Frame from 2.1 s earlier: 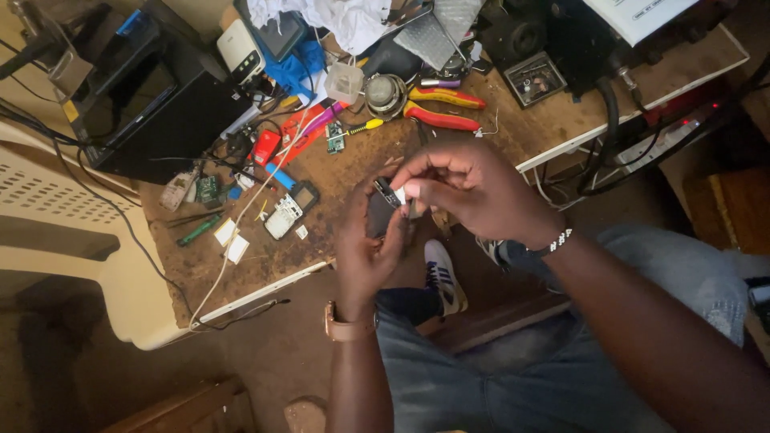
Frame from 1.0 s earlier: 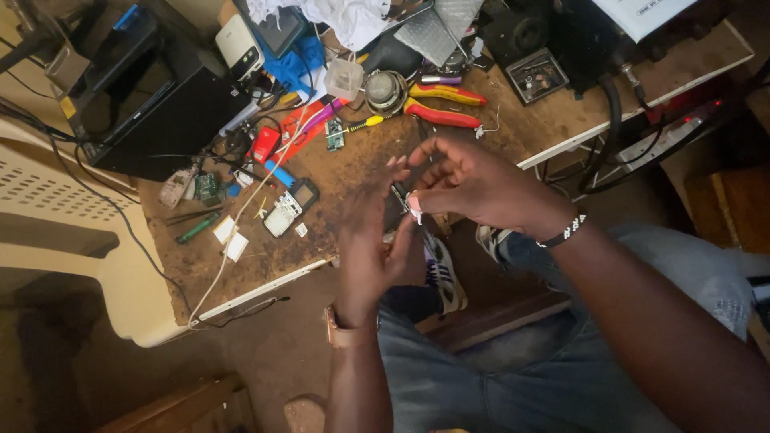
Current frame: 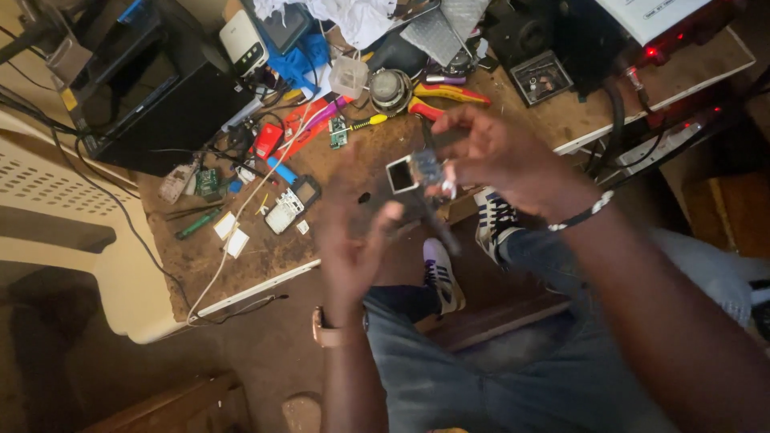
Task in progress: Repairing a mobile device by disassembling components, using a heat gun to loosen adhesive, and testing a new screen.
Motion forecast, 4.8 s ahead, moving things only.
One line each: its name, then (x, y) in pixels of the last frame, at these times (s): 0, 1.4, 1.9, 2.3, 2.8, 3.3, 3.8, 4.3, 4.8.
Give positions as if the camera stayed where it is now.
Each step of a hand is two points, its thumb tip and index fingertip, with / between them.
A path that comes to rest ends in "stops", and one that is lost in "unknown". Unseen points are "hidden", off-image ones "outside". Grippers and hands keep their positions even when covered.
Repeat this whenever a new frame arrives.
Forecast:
phone circuit board with small screen: (417, 171) (410, 178) (403, 203) (388, 232) (382, 235) (391, 234) (384, 220) (386, 211) (386, 211)
black tweezers: (427, 136) (359, 202) (385, 216) (397, 237) (396, 239) (403, 247) (383, 233) (388, 216) (387, 222)
black power test lead: (440, 229) (427, 223) (410, 249) (406, 275) (389, 273) (390, 269) (391, 266) (396, 256) (395, 256)
left hand: (396, 203)/(353, 148) (349, 214)/(349, 200) (360, 233)/(349, 211) (390, 243)/(368, 216) (386, 246)/(368, 219) (396, 248)/(374, 221) (377, 248)/(350, 216) (359, 233)/(355, 212) (359, 236)/(356, 219)
right hand: (443, 176)/(435, 134) (434, 178)/(425, 152) (416, 195)/(433, 187) (402, 234)/(398, 208) (391, 234)/(385, 219) (398, 239)/(394, 212) (389, 229)/(387, 196) (396, 217)/(395, 188) (397, 217)/(393, 193)

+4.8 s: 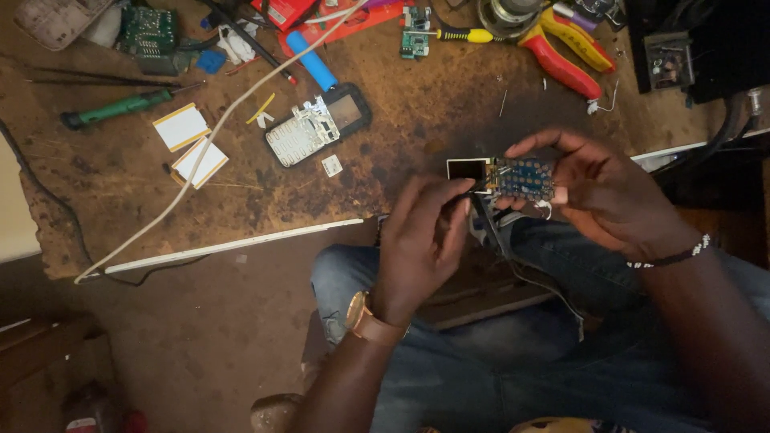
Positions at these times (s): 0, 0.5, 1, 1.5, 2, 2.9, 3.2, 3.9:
black tweezers: (474, 189) (477, 189) (478, 188) (479, 187) (479, 188) (479, 188) (480, 187) (426, 164)
left hand: (464, 206)/(470, 180) (470, 206)/(473, 183) (469, 205)/(473, 183) (471, 207)/(473, 182) (471, 208)/(474, 182) (471, 209)/(474, 182) (471, 208)/(474, 182) (424, 183)/(419, 161)

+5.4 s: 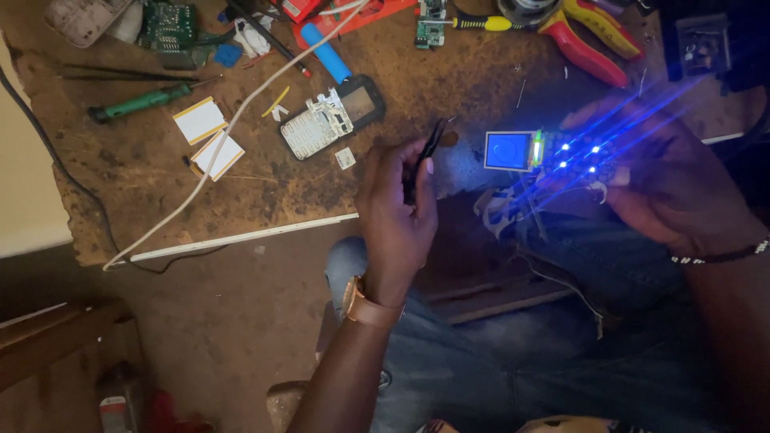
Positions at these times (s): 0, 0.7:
black tweezers: (425, 156) (408, 147)
left hand: (423, 160)/(424, 141) (407, 162)/(403, 138)

